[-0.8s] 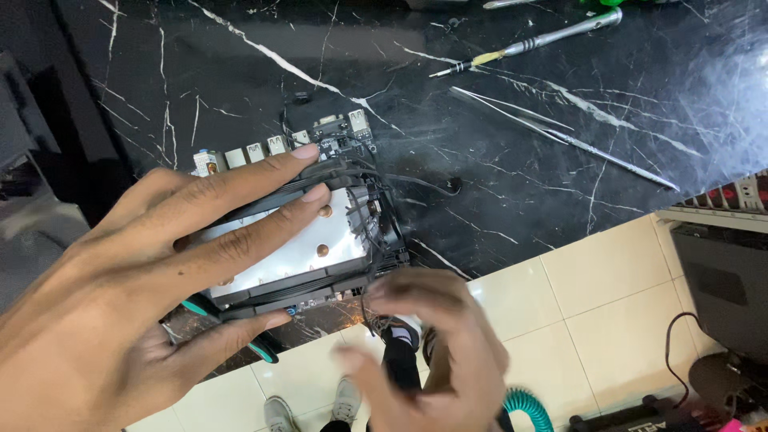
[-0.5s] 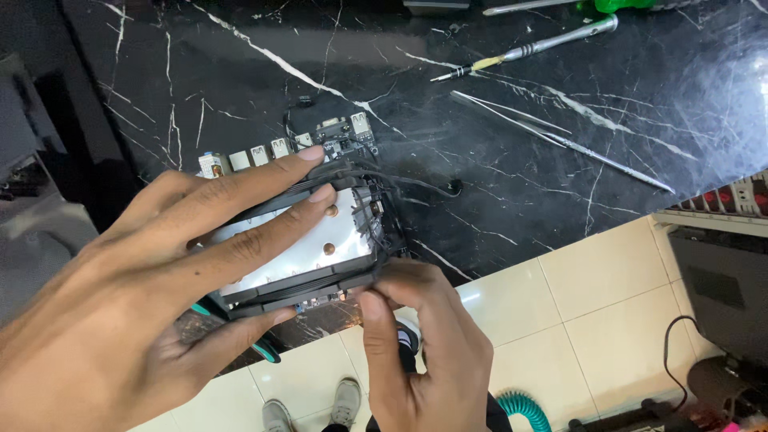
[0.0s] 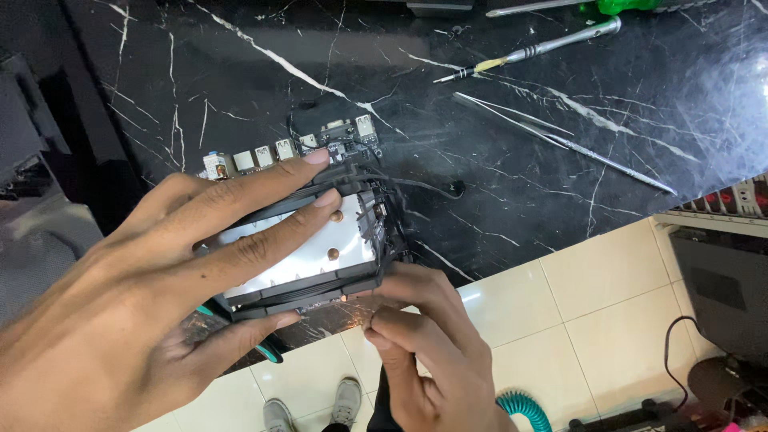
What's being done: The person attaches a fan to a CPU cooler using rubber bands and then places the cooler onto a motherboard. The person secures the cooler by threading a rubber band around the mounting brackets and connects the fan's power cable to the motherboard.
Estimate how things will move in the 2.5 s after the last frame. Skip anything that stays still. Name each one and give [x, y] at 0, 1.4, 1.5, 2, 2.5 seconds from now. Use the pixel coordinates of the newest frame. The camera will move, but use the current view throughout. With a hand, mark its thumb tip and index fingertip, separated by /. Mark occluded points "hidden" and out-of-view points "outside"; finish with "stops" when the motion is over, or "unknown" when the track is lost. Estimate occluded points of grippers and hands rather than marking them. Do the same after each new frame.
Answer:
black fan power cable: [377, 286] [402, 255] [405, 245] [406, 199] [401, 215]
left hand: [277, 327]/[330, 197] [279, 342]/[331, 184] [281, 339]/[331, 189] [280, 340]/[328, 184] [280, 335]/[330, 180]
right hand: [378, 325]/[375, 329] [427, 292]/[428, 298] [428, 271]/[432, 277] [458, 245]/[461, 215] [427, 217]/[412, 213]

